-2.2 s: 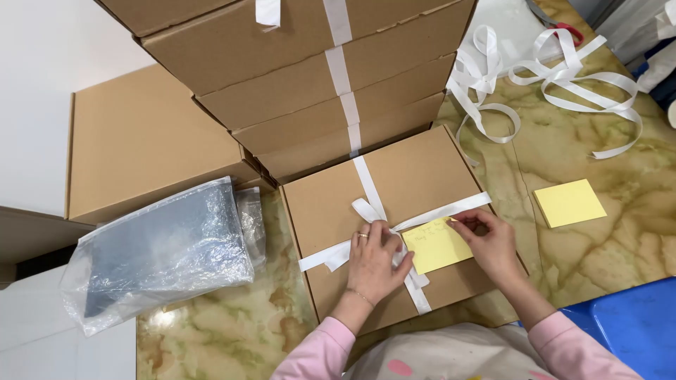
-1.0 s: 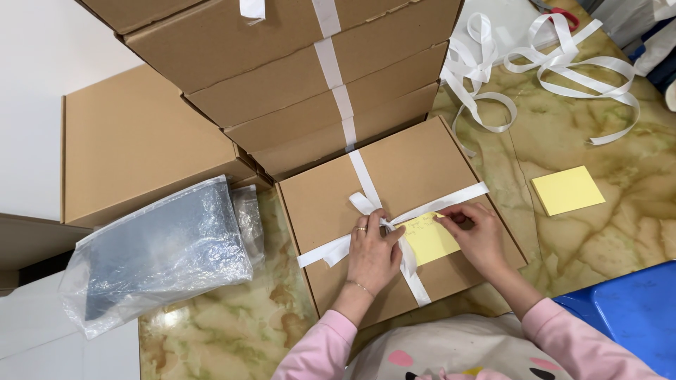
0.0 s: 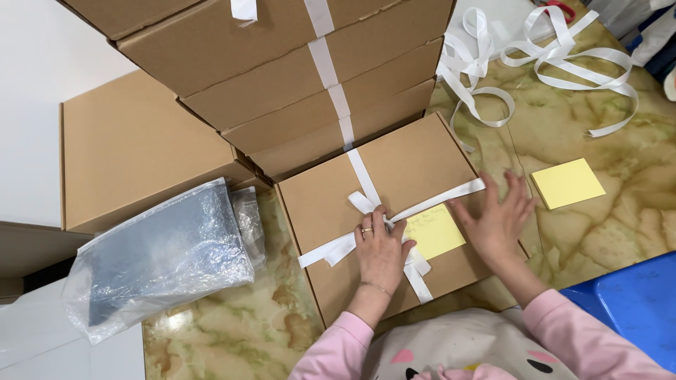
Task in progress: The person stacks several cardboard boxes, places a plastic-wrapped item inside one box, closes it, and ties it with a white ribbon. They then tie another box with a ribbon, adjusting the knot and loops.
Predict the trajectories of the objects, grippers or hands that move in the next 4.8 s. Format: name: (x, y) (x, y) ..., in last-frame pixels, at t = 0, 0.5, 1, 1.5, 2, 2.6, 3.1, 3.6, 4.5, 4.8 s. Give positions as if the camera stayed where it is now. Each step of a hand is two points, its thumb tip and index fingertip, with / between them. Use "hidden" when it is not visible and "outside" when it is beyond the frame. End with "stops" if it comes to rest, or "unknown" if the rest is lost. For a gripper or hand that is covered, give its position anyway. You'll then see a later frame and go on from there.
cardboard box with white ribbon bow: (393, 217) (393, 217) (393, 217) (393, 217) (393, 217) (393, 217) (393, 217) (393, 221) (547, 259) outside
yellow sticky note with handwriting: (433, 232) (432, 231) (429, 233) (428, 233) (429, 233) (429, 233) (433, 234) (433, 234) (637, 279) outside
left hand: (411, 244)/(403, 226) (415, 244)/(410, 220) (410, 248)/(398, 226) (410, 247)/(398, 226) (407, 247)/(398, 225) (414, 247)/(396, 229) (366, 259)/(346, 243) (321, 302)/(308, 298) outside outside
right hand: (455, 203)/(484, 174) (421, 234)/(418, 228) (440, 226)/(441, 212) (438, 226)/(437, 211) (444, 223)/(441, 211) (443, 224)/(442, 210) (518, 224)/(528, 209) (514, 220)/(498, 226) outside outside

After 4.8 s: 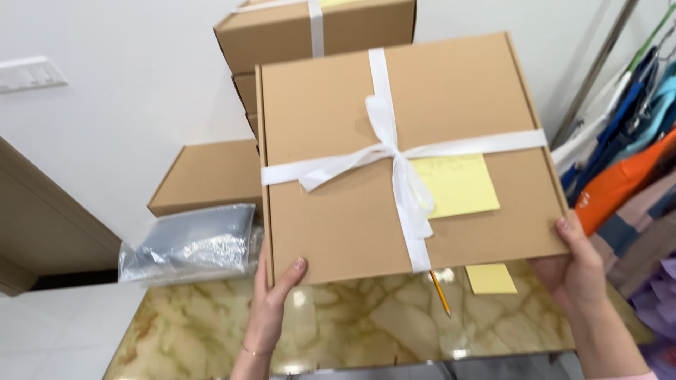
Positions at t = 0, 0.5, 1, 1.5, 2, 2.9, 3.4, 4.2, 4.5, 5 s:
cardboard box with white ribbon bow: (401, 158) outside outside outside outside stops
yellow sticky note with handwriting: (454, 186) outside outside outside outside outside outside outside outside hidden
left hand: (302, 261)/(283, 226) (221, 18)/(194, 33) outside/(232, 3) outside (257, 54)/(233, 44) (275, 69)/(223, 38) (263, 57)/(219, 37) (263, 62)/(219, 41) (277, 112)/(238, 88) (290, 243)/(287, 233)
right hand: (559, 223)/(547, 202) outside outside outside (320, 69)/(365, 3) (331, 66)/(369, 3) (333, 65)/(370, 8) (336, 77)/(374, 14) (374, 121)/(412, 90) (400, 234)/(395, 225)

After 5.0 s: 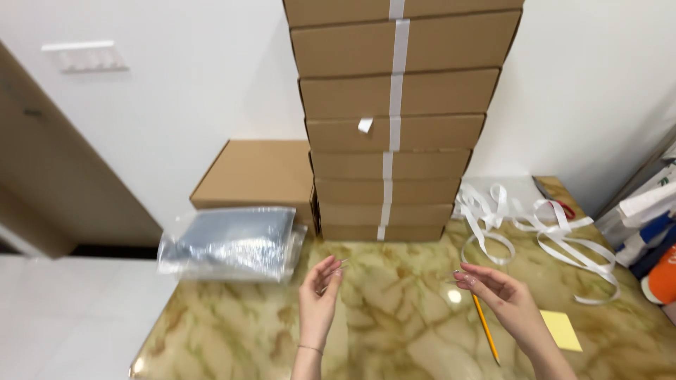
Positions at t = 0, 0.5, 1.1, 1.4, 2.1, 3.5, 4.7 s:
plain cardboard mailer box: (262, 174) (262, 174) (262, 174) (262, 174) (262, 174) (230, 157) (369, 342)
left hand: (338, 272)/(334, 258) outside/(302, 376) outside outside (162, 239)/(163, 232) (138, 196)/(144, 196) outside
right hand: (469, 281)/(460, 268) (470, 369)/(458, 355) (323, 361)/(317, 349) (309, 346)/(306, 341) (312, 214)/(323, 207) (292, 198)/(305, 190) outside

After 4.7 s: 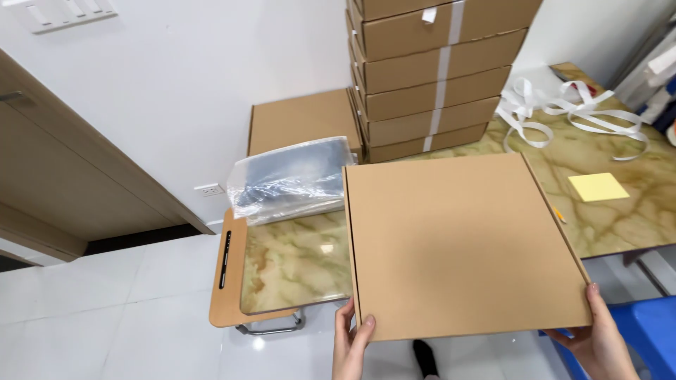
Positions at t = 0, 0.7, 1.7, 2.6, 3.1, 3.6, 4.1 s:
plain cardboard mailer box: (456, 243) (475, 229) (475, 215) (463, 194) stops
blue jeans in clear plastic bag: (293, 177) (293, 177) (293, 177) (293, 177) (303, 184) (298, 181) (358, 218)
left hand: (369, 319)/(356, 300) (412, 277)/(403, 276) (418, 154)/(390, 146) (249, 193)/(249, 195) (237, 179)/(251, 206) (249, 178)/(260, 194) (290, 228)/(280, 229)
right hand: (592, 285)/(571, 283) (588, 243)/(574, 247) (557, 234)/(553, 229) (473, 206)/(470, 197) (346, 160)/(364, 174) (318, 156)/(340, 166) (417, 205)/(420, 196)

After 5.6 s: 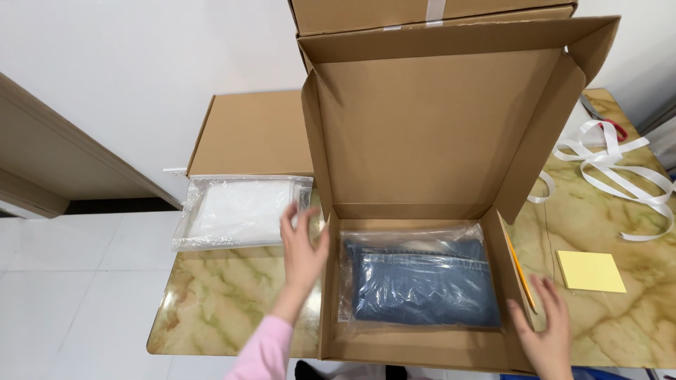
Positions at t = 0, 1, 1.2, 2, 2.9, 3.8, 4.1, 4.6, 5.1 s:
plain cardboard mailer box: (423, 253) (435, 292) (433, 303) (425, 293) (456, 275) (437, 169) stops
blue jeans in clear plastic bag: (420, 283) hidden hidden hidden (445, 253) hidden hidden hidden hidden
left hand: (327, 228)/(324, 213) (288, 375)/(303, 356) unknown
right hand: (511, 308)/(526, 280) (586, 292)/(552, 285) (565, 335)/(550, 322) (538, 355)/(539, 355) (647, 304)/(610, 299) (560, 130)/(575, 106) (556, 106)/(552, 106) (576, 86)/(575, 111) (555, 107)/(549, 85)

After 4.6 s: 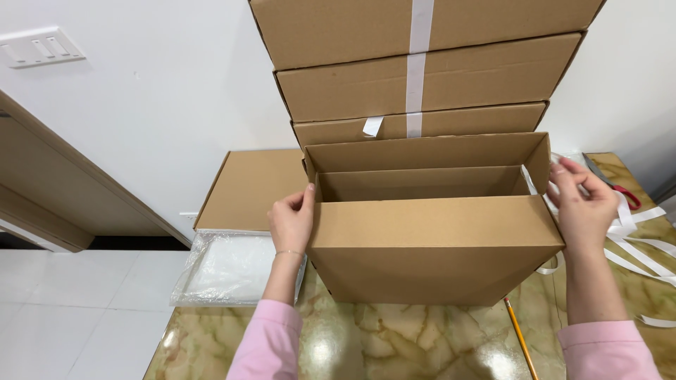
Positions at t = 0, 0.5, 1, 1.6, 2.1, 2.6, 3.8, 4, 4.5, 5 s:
plain cardboard mailer box: (428, 232) (428, 235) (431, 233) (431, 235) (429, 231) (430, 233) (431, 238) (431, 237) (439, 246) (440, 241)
left hand: (309, 186)/(309, 208) (308, 176)/(315, 173) (305, 176)/(311, 193) (294, 174)/(319, 174) (312, 174)/(318, 166) (302, 173)/(315, 162) (290, 182)/(304, 186) (285, 183)/(304, 189) (284, 213)/(302, 196) (280, 229)/(294, 205)
right hand: (560, 166)/(561, 191) (538, 188)/(533, 164) (548, 171)/(545, 160) (563, 172)/(547, 171) (558, 166)/(539, 166) (553, 173)/(542, 174) (575, 155)/(546, 169) (598, 166)/(558, 188) (583, 170)/(569, 180) (597, 210)/(563, 191)

